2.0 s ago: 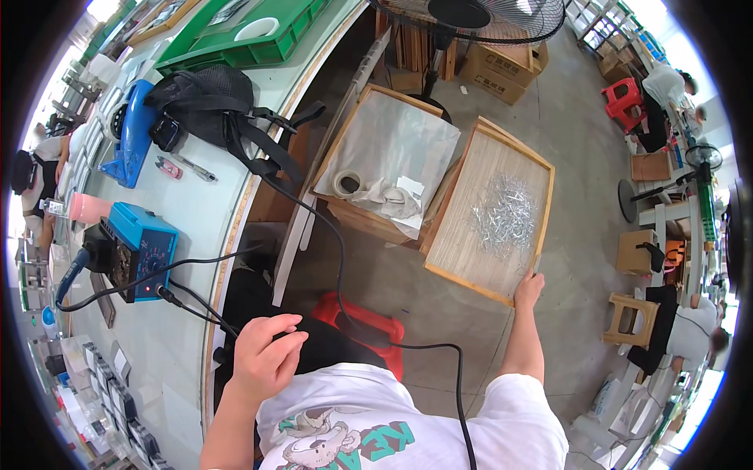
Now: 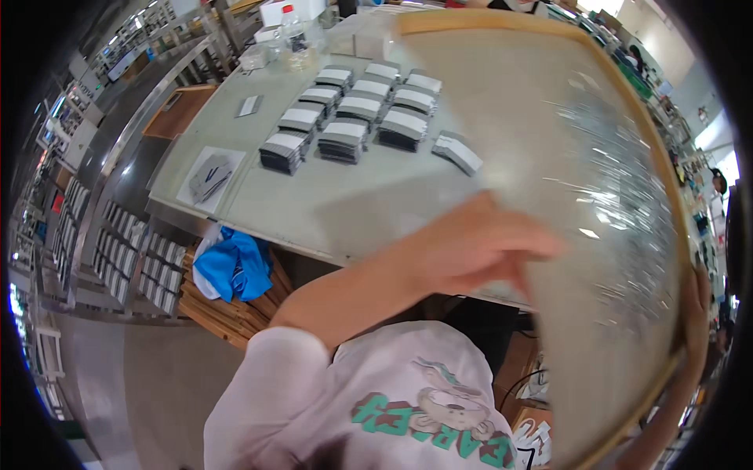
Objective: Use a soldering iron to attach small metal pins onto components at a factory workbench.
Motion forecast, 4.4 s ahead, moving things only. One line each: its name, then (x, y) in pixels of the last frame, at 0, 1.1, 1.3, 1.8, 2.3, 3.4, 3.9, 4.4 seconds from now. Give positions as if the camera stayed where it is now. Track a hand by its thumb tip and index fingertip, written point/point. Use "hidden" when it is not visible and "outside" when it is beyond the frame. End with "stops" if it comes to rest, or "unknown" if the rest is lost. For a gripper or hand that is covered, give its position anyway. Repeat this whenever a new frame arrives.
wooden tray with raised rim: (565, 200) (410, 210) (413, 212) (409, 212) (408, 214) (411, 211) (411, 202) (403, 182)
small dark magnet bar: hidden (493, 226) (494, 221) (480, 207) (488, 196) (526, 225) (546, 240) (551, 190)
bunch of thin metal pins: hidden hidden hidden hidden (455, 196) (471, 208) (490, 221) (503, 180)
left hand: (564, 236)/(573, 241) (355, 320)/(353, 291) (359, 320)/(354, 295) (357, 320)/(362, 274) (359, 321)/(366, 278) (348, 315)/(362, 274) (354, 299)/(363, 256) (364, 278)/(356, 231)
right hand: (651, 213)/(662, 181) (519, 247)/(507, 207) (512, 240)/(500, 196) (509, 230)/(484, 189) (501, 220)/(465, 186) (533, 245)/(500, 214) (547, 261)/(519, 231) (555, 208)/(527, 183)

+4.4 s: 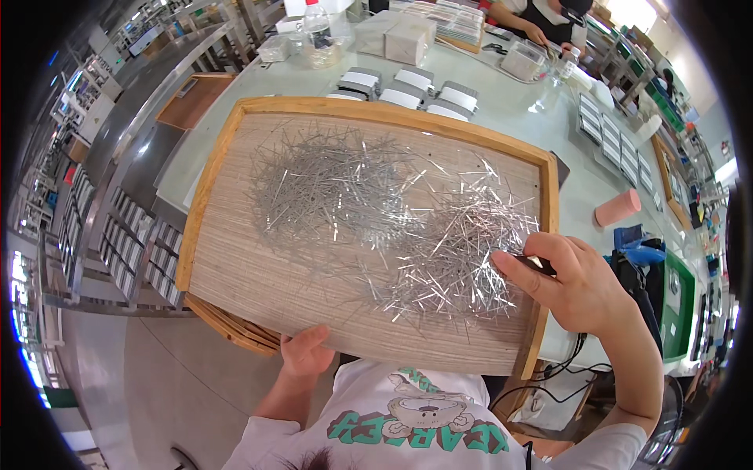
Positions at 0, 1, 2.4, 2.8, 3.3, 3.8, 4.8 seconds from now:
wooden tray with raised rim: (367, 230) (308, 222) (305, 218) (365, 225) (436, 219) (442, 218) (433, 219)
small dark magnet bar: (533, 264) (513, 205) (506, 216) (539, 241) (526, 298) (523, 261) (529, 206)
bunch of thin metal pins: (471, 253) (467, 207) (463, 212) hidden hidden hidden hidden
left hand: (319, 333)/(313, 285) (256, 333)/(242, 292) (249, 340)/(242, 299) (330, 331)/(320, 305) (412, 318)/(410, 278) (435, 318)/(425, 283) (433, 332)/(432, 316)
right hand: (536, 283)/(500, 258) (518, 220)/(487, 206) (530, 227)/(508, 207) (557, 248)/(544, 224) (549, 315)/(535, 291) (540, 281)/(537, 261) (538, 218)/(534, 194)

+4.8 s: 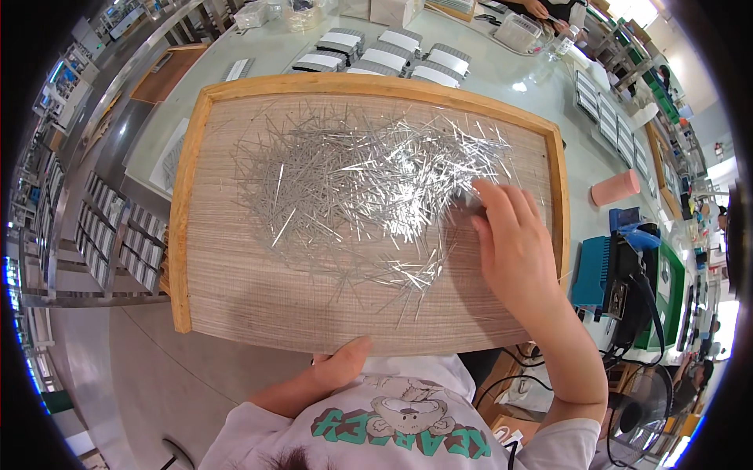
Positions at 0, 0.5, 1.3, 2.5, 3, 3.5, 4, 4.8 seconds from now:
small dark magnet bar: (471, 204) (452, 169) (555, 210) (527, 300) (441, 268) (424, 192) (439, 189) (579, 256)
bunch of shiny flat metal pins: hidden (421, 167) (536, 200) (554, 270) stops
bunch of shiny flat metal pins: hidden hidden hidden hidden hidden hidden (424, 190) (552, 224)
left hand: (361, 340)/(363, 323) (356, 350)/(357, 337) (323, 321)/(318, 303) (334, 318)/(326, 311) (372, 323)/(375, 306) (381, 329)/(388, 309) (388, 332)/(397, 314) (315, 298)/(315, 267)
right hand: (484, 219)/(478, 189) (467, 201)/(433, 148) (555, 238)/(542, 192) (552, 318)/(546, 291) (475, 295)/(449, 268) (449, 225)/(418, 191) (464, 224)/(421, 188) (576, 275)/(567, 240)

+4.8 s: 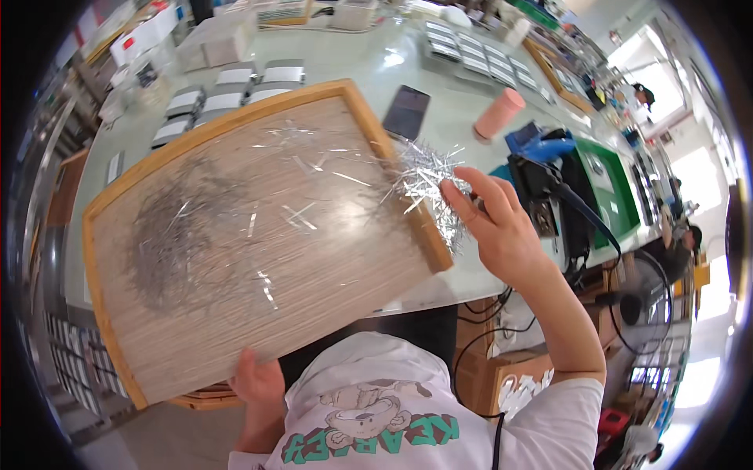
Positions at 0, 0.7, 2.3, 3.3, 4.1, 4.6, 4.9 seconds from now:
wooden tray with raised rim: (259, 241) (253, 225) (287, 239) (650, 449) outside (544, 455) (552, 441)
small dark magnet bar: (471, 196) (489, 221) (494, 201) hidden hidden hidden (470, 435)
left hand: (246, 348)/(234, 321) (208, 344)/(203, 313) (244, 347)/(220, 308) outside/(606, 440) outside/(463, 465) (421, 440)/(450, 388) (437, 435)/(459, 382)
right hand: (480, 216)/(447, 187) (512, 249)/(490, 219) (485, 207)/(479, 207) unknown

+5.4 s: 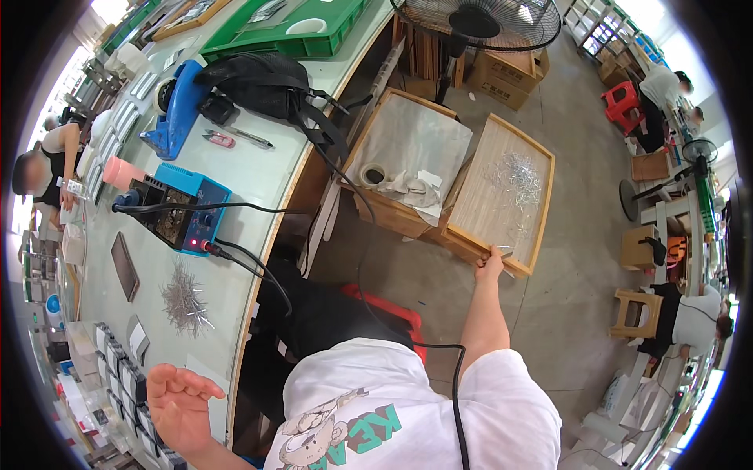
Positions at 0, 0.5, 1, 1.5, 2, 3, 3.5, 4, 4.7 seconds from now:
wooden tray with raised rim: (502, 194) (500, 192) (493, 190) (490, 198) (472, 202) stops
small dark magnet bar: (504, 254) hidden hidden hidden (490, 220) hidden hidden hidden hidden
left hand: (170, 405)/(165, 357) (175, 397)/(169, 352) (183, 407)/(178, 362) (174, 418)/(169, 395) (190, 399)/(201, 398) unknown
right hand: (494, 242)/(492, 245) (488, 242)/(487, 247) (490, 241)/(488, 247) (496, 239)/(510, 226) (437, 308)/(439, 297) (548, 177)/(593, 160) unknown

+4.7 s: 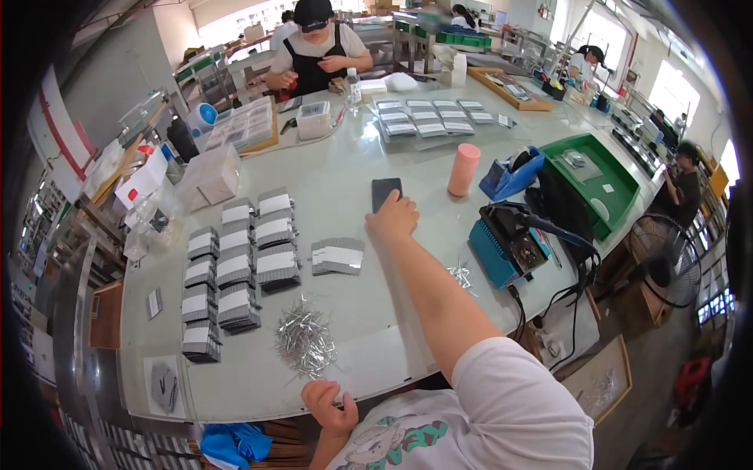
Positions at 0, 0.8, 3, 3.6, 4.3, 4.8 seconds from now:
smartphone: (387, 196) (433, 196) (442, 203) stops
right hand: (376, 215)/(397, 196) (431, 210)/(446, 187) unknown

